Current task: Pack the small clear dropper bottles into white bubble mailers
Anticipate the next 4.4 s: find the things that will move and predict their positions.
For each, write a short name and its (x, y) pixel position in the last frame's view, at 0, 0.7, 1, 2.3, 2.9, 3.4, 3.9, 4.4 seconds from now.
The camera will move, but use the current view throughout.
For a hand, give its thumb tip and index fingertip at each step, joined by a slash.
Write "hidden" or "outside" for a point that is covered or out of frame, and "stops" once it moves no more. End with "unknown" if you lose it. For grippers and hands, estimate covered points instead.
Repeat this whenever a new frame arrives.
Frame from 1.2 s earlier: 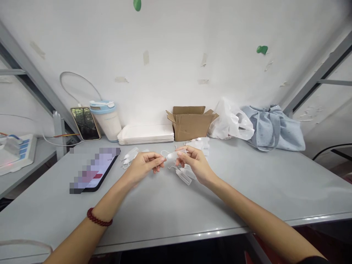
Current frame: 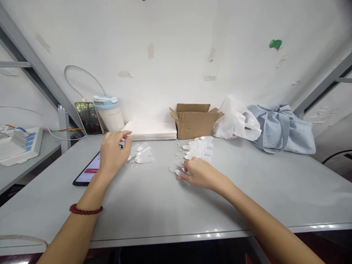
small clear dropper bottle: (183, 175) (182, 164) (180, 168) stops
left hand: (130, 137)/(133, 133) (166, 159)/(167, 150) (166, 157)/(169, 156) (170, 160)/(168, 165) stops
right hand: (181, 177)/(188, 177) (179, 164)/(189, 170) stops

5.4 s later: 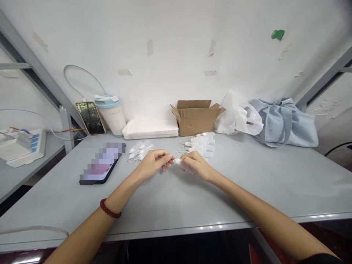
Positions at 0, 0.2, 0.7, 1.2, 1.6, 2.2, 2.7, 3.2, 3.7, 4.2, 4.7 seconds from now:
small clear dropper bottle: (182, 164) (183, 166) (183, 164) (184, 166) (183, 167) (146, 147) hidden hidden hidden hidden hidden
small clear dropper bottle: hidden hidden hidden hidden hidden (194, 168) (191, 171) (184, 164) (184, 162) (181, 159) (181, 160)
left hand: (174, 154)/(172, 163) (175, 158)/(172, 166) (171, 155)/(171, 162) (174, 160)/(172, 167) (172, 162)/(169, 168) (139, 142)/(134, 151) (153, 145)/(146, 156) (168, 154)/(167, 166) (169, 159)/(166, 169) (169, 154)/(166, 164) (170, 155)/(166, 164)
right hand: (182, 160)/(188, 170) (181, 163)/(186, 173) (182, 162)/(189, 170) (183, 163)/(191, 171) (183, 162)/(187, 171) (190, 156)/(190, 160) (190, 174)/(197, 174) (180, 167)/(182, 164) (180, 164)/(183, 161) (175, 162)/(179, 160) (176, 163)/(179, 161)

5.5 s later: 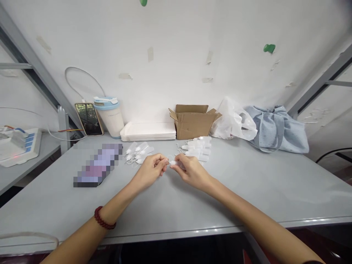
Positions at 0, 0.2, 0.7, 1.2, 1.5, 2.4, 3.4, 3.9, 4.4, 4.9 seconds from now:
small clear dropper bottle: (178, 164) (176, 162) (178, 165) (178, 160) (172, 164) (136, 144) hidden hidden hidden hidden
small clear dropper bottle: hidden hidden hidden hidden hidden (188, 165) (179, 163) (179, 162) (176, 161) (177, 160)
left hand: (170, 159)/(167, 168) (165, 153)/(166, 162) (171, 163)/(169, 169) (167, 155)/(168, 162) (163, 160)/(161, 165) (131, 141)/(127, 151) (163, 159)/(165, 162) (164, 163)/(165, 166) (166, 161)/(166, 162) (166, 159)/(165, 161)
right hand: (173, 166)/(175, 165) (172, 164)/(174, 162) (173, 167)/(176, 166) (174, 163)/(176, 161) (172, 170)/(174, 162) (188, 166)/(188, 163) (179, 166)/(177, 163) (177, 166)/(175, 162) (176, 164)/(172, 161) (176, 164)/(172, 160)

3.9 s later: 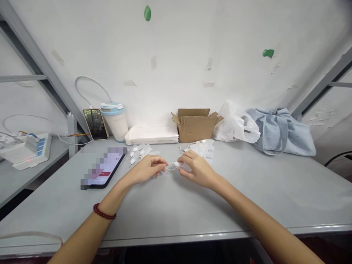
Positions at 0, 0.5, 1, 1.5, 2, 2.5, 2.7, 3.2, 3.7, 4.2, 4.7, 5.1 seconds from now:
left hand: (168, 166)/(169, 169) (169, 164)/(169, 165) (169, 162)/(168, 164) (168, 162)/(168, 164) (168, 162)/(168, 164) (168, 162)/(168, 163) (168, 162)/(168, 163) (171, 164)/(169, 166) (170, 166)/(170, 169) (170, 161)/(167, 167) (172, 163)/(168, 170) (166, 153)/(166, 165)

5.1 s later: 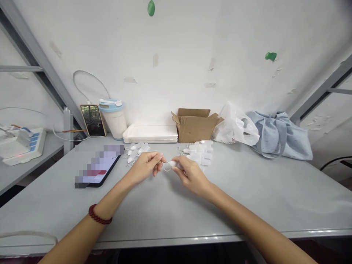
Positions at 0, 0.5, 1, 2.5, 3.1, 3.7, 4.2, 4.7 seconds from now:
small clear dropper bottle: (176, 164) (175, 168) (167, 159) hidden hidden hidden hidden hidden
small clear dropper bottle: hidden hidden hidden (181, 153) (177, 156) (176, 157) (175, 157) (174, 163)
left hand: (165, 153)/(164, 165) (171, 164)/(167, 171) (159, 154)/(154, 161) (160, 154)/(160, 156) (165, 160)/(165, 165) (165, 156)/(163, 164) (165, 157)/(163, 163) (169, 160)/(166, 168)
right hand: (174, 167)/(171, 163) (176, 171)/(171, 169) (177, 166)/(174, 161) (185, 155)/(179, 155) (180, 158)/(177, 155) (180, 159)/(176, 156) (179, 160)/(174, 157) (177, 163)/(173, 161)

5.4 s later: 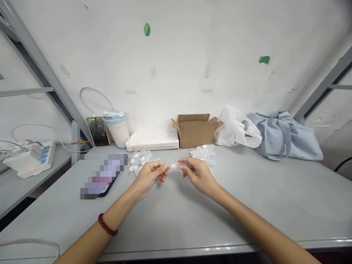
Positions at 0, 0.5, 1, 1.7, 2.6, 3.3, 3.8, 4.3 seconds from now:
small clear dropper bottle: (179, 166) (176, 166) (144, 159) hidden hidden hidden hidden hidden
small clear dropper bottle: hidden hidden (193, 172) (182, 170) (179, 177) (182, 174) stops
left hand: (169, 166)/(168, 172) (167, 164)/(164, 172) (140, 155)/(135, 161) (164, 159)/(166, 162) (166, 163)/(167, 168) (168, 167)/(168, 171) stops
right hand: (181, 166)/(177, 164) (178, 168)/(175, 164) (194, 174)/(197, 176) (180, 172)/(182, 173) (180, 173)/(178, 185) (182, 170)/(179, 182) stops

